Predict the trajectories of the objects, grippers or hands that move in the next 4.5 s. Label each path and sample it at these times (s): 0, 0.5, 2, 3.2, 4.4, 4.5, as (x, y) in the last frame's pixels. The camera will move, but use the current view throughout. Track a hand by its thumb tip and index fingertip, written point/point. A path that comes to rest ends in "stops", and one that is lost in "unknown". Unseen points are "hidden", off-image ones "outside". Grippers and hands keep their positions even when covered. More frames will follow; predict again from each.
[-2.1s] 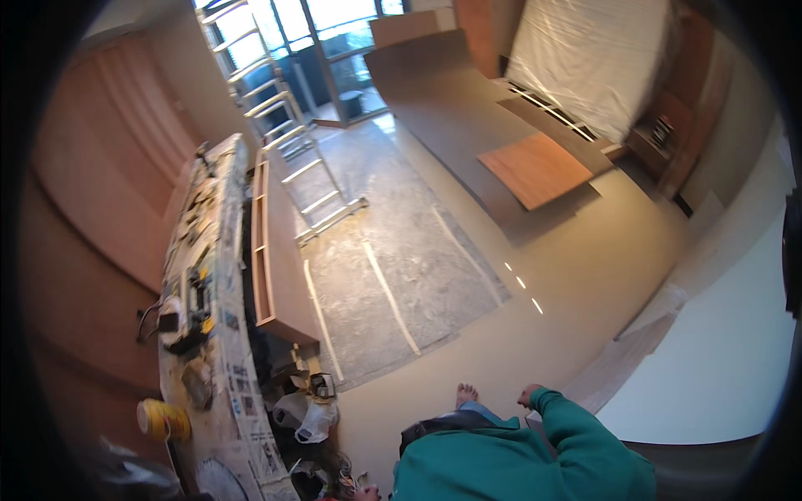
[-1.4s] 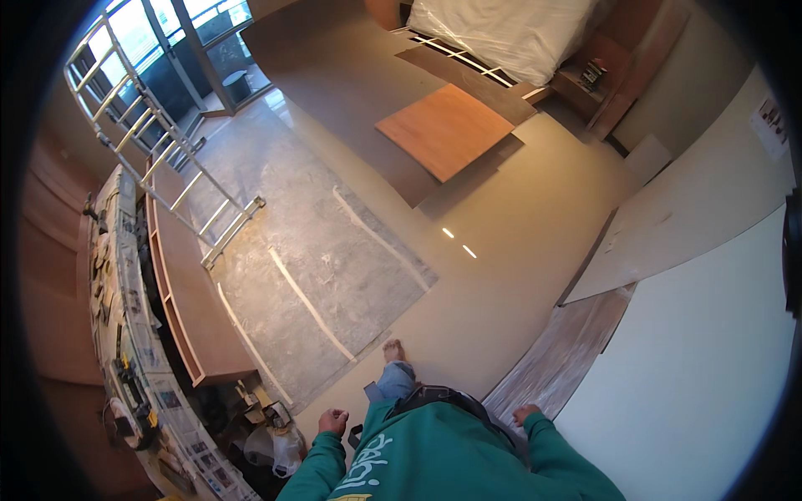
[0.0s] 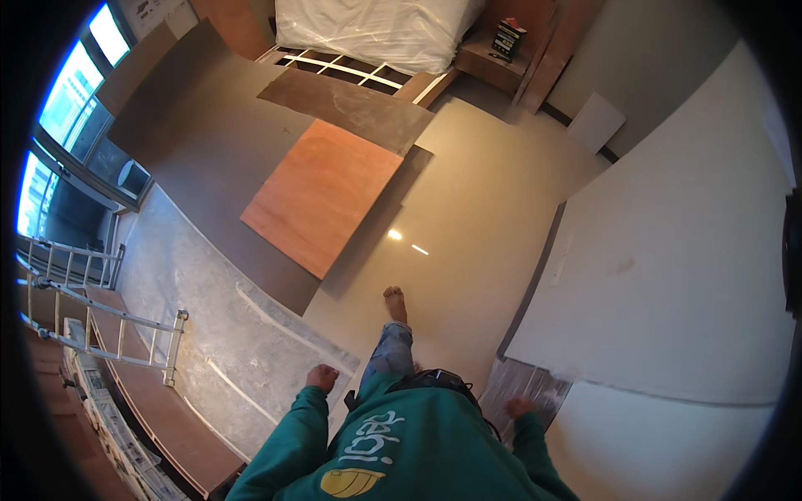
left hand: (336, 373)/(333, 373) (368, 255)/(361, 259) (367, 176)/(382, 202) (356, 233)/(375, 229) (340, 222)/(351, 244) (344, 217)/(350, 238)
right hand: (503, 406)/(504, 408) (527, 351)/(516, 353) (435, 112)/(441, 131) (406, 142)/(415, 165) (412, 122)/(428, 133) (415, 123)/(430, 134)

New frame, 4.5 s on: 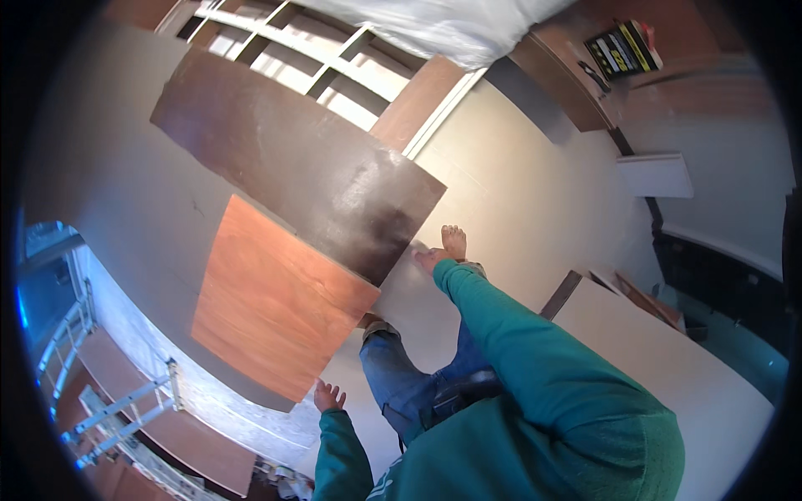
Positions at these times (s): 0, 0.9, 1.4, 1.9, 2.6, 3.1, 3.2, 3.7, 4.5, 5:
left hand: (313, 380)/(323, 383) (399, 382)/(398, 380) (462, 424)/(462, 423) (466, 405)/(463, 402) (454, 422)/(454, 421) (433, 413)/(437, 409) (430, 419)/(430, 415) (467, 426)/(463, 423) (537, 431)/(534, 429) (532, 440)/(525, 438)
right hand: (409, 254)/(433, 252) (570, 258)/(570, 252) (453, 496)/(433, 494) outside (616, 292)/(618, 289) (597, 294)/(600, 297) (599, 291)/(602, 293) (569, 284)/(580, 252) (373, 226)/(360, 186) (382, 225)/(365, 189)

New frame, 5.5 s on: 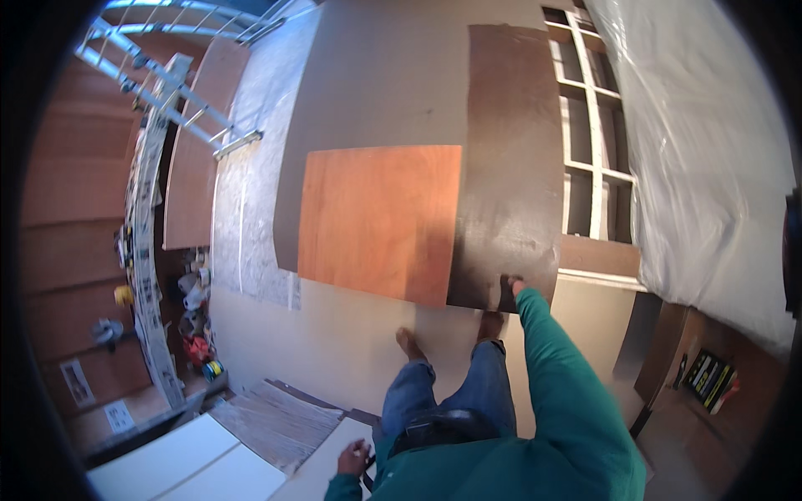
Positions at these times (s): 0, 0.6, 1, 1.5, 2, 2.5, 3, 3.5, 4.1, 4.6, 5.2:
orange-brown plywood board: (415, 223) (415, 223) (418, 221) (421, 220) (409, 220) (397, 221) (387, 212) (352, 189) (355, 174) (351, 168) (340, 169)
left hand: (367, 446)/(361, 441) (363, 304)/(361, 291) (359, 315)/(357, 303) (383, 313)/(380, 294) (378, 299)/(376, 289) (371, 304)/(367, 299) (372, 299)/(369, 297) (359, 296)/(353, 261) (321, 215)/(313, 206) (310, 221)/(303, 212) (290, 207)/(281, 199)
right hand: (504, 280)/(510, 282) (444, 299)/(452, 313) (452, 296)/(446, 304) (458, 299)/(447, 302) (433, 305)/(438, 310) (427, 310)/(432, 309) (436, 301)/(445, 303) (410, 239)/(425, 247) (356, 161)/(363, 194) (323, 160)/(332, 198) (301, 154)/(321, 194)

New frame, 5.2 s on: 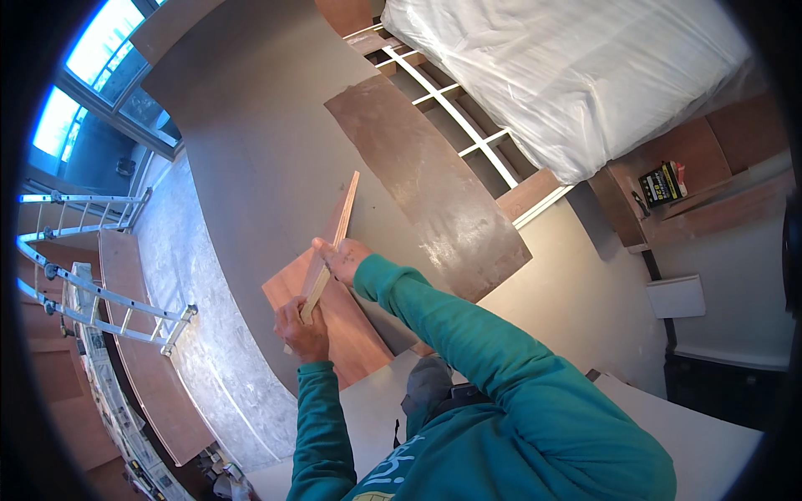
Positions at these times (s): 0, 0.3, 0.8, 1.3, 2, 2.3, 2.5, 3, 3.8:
orange-brown plywood board: (325, 257) (325, 257) (329, 255) (328, 259) (340, 218) (381, 187) (466, 149) (596, 121) (561, 302)
left hand: (314, 304)/(303, 302) (309, 303)/(299, 301) (304, 299)/(294, 299) (291, 294)/(279, 295) (288, 225)/(280, 217) (341, 170)/(336, 155) (425, 111)/(425, 87) (697, 61)/outside (609, 490)/outside
right hand: (313, 240)/(339, 271) (313, 240)/(341, 274) (317, 237)/(343, 270) (321, 245)/(333, 266) (581, 375)/(588, 383) (581, 402)/(580, 415) (597, 361)/(598, 370) (600, 173)/(568, 170) (556, 201)/(525, 190)

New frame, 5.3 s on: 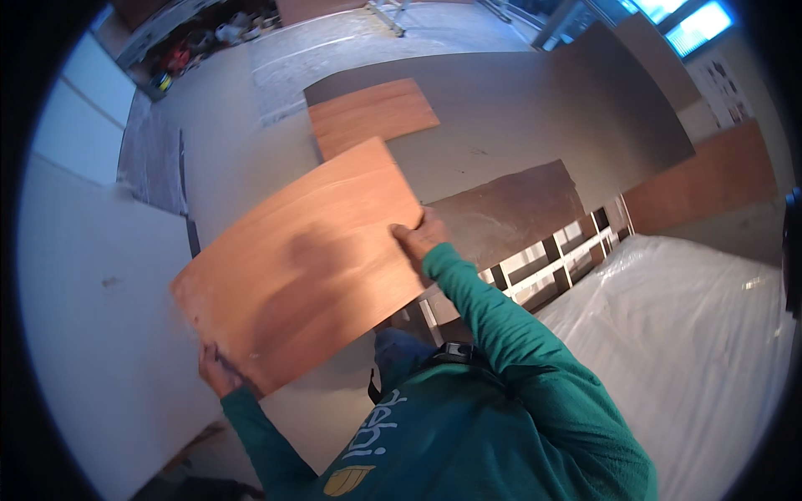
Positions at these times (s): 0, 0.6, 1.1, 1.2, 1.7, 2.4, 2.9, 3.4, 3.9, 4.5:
orange-brown plywood board: (307, 263) (462, 249) (466, 262) (461, 260) (449, 254) (440, 243) (454, 244) (444, 240) (436, 242) (432, 245)
left hand: (212, 344)/(211, 334) (395, 293)/(389, 280) (412, 299)/(406, 291) (411, 300)/(404, 291) (394, 296)/(392, 289) (386, 299)/(381, 293) (404, 316)/(402, 311) (401, 306)/(401, 303) (399, 307)/(400, 312) (398, 309)/(394, 313)
right hand: (397, 228)/(411, 215) (532, 223)/(542, 224) (540, 224)/(547, 230) (534, 222)/(543, 229) (518, 214)/(541, 217) (516, 198)/(516, 205) (540, 197)/(540, 203) (528, 198)/(529, 200) (510, 202)/(512, 204) (505, 201)/(505, 201)

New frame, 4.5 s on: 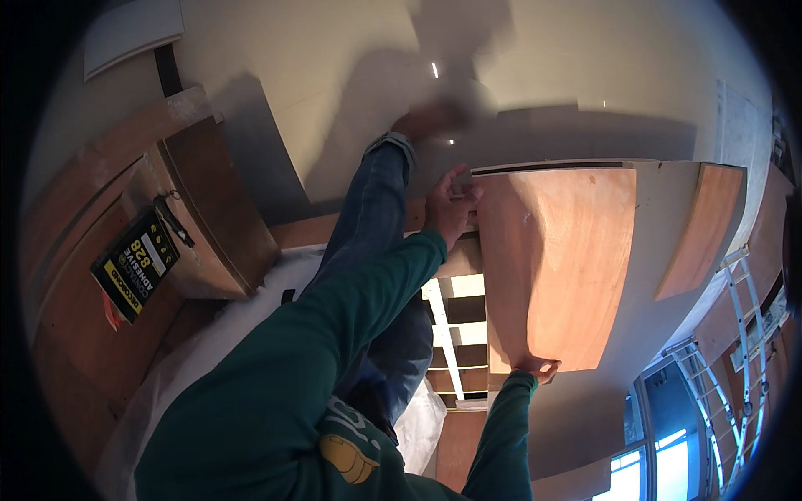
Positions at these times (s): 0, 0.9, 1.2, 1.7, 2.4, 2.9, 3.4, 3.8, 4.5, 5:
orange-brown plywood board: (556, 266) (556, 267) (560, 262) (561, 262) (559, 264) (553, 262) (547, 259) stops
left hand: (481, 191)/(468, 172) (482, 195)/(472, 190) (483, 190)/(475, 188) (485, 192)/(478, 189) (481, 190)/(476, 190) (478, 193)/(472, 192) stops

